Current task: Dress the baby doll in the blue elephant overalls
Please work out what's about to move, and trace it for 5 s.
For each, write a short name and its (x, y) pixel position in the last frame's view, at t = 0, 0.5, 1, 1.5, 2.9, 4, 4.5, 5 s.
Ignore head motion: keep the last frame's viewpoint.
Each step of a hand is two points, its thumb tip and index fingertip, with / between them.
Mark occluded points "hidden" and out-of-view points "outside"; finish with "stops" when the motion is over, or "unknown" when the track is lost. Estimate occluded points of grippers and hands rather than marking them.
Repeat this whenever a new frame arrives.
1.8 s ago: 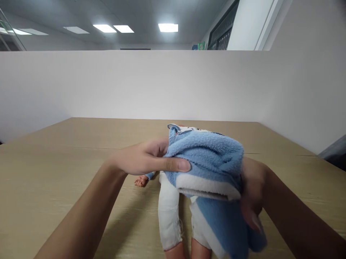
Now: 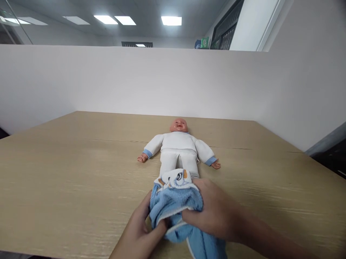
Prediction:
blue elephant overalls: (176, 203) (170, 207) (172, 205) (174, 192) (189, 202) (191, 193) (196, 195) (194, 188)
left hand: (171, 214)/(167, 188) (161, 217)/(163, 207) (158, 212)/(154, 194) (157, 194)/(159, 180) (185, 196)/(188, 181) (182, 191)/(193, 181) (182, 196)/(191, 190) (176, 201)/(188, 192)

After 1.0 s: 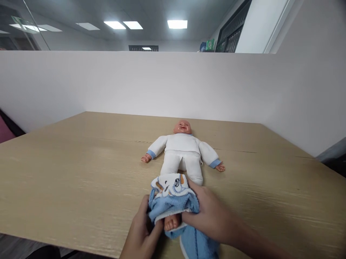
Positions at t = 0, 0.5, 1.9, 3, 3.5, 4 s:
blue elephant overalls: (175, 204) (177, 191) (192, 202) (194, 193) (199, 195) (197, 188)
left hand: (161, 211)/(158, 193) (161, 193)/(163, 179) (188, 196)/(191, 181) (186, 191)/(196, 181) (185, 195)/(194, 190) (179, 200)/(191, 192)
right hand: (184, 214)/(174, 193) (180, 214)/(174, 175) (205, 201)/(201, 189) (216, 211)/(204, 203) (231, 214)/(200, 200) (217, 186)/(200, 188)

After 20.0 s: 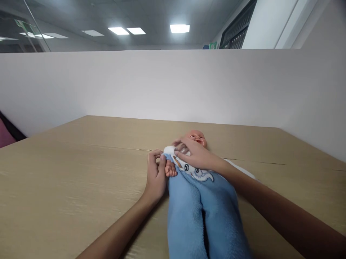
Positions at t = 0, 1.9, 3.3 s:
left hand: (163, 156)/(164, 156) (182, 148)/(180, 151) (158, 178)/(161, 154)
right hand: (177, 153)/(173, 148) (188, 152)/(189, 151) (217, 164)/(220, 158)

